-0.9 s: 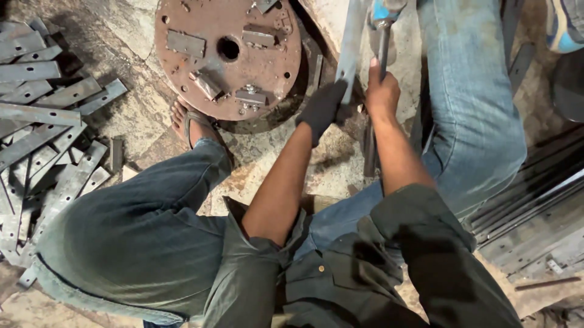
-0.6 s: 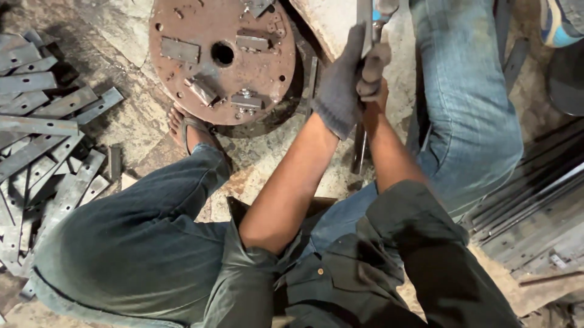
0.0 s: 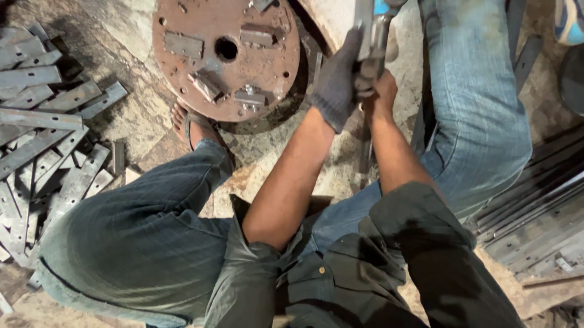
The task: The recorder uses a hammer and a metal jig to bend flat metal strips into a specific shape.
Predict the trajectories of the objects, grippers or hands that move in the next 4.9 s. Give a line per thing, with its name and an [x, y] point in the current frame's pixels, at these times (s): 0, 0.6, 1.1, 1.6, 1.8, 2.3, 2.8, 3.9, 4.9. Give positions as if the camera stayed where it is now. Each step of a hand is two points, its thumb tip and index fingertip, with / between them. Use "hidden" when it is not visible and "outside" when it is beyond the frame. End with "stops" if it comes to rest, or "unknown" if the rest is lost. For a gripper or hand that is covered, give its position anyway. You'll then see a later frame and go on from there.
blue-headed hammer: [380, 53] [373, 55] [369, 65] [385, 70] [385, 70] [385, 70] [385, 70] [385, 65] [368, 43]
flat metal strip with holes: [364, 29] [341, 60] [338, 69] [352, 49] [366, 51] [449, 58] [359, 42] [367, 49] [332, 57]
left hand: [354, 35]/[374, 57] [330, 108]/[332, 122] [330, 135]/[328, 146] [348, 90]/[352, 105] [365, 78]/[371, 95] [355, 87]/[339, 61] [345, 66]/[362, 99] [360, 33]/[379, 60] [320, 103]/[324, 117]
right hand: [372, 68]/[365, 70] [370, 60]/[366, 71] [367, 56]/[367, 76] [377, 74]/[396, 77] [375, 65]/[405, 39] [418, 58]/[431, 56] [367, 56]/[373, 39] [381, 88]/[396, 75] [366, 39]/[366, 54]

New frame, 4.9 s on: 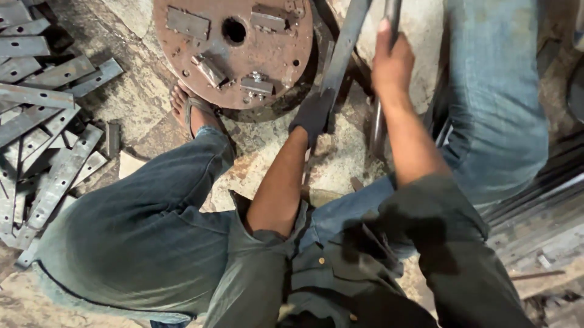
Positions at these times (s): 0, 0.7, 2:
blue-headed hammer: [390, 32] [404, 22] [396, 98]
flat metal strip with holes: [347, 44] [346, 46] [433, 40]
left hand: [331, 93]/[333, 108] [328, 100]/[332, 120] [419, 25]/[454, 52]
right hand: [389, 28]/[386, 43] [392, 23]/[388, 42] [404, 67]/[393, 56]

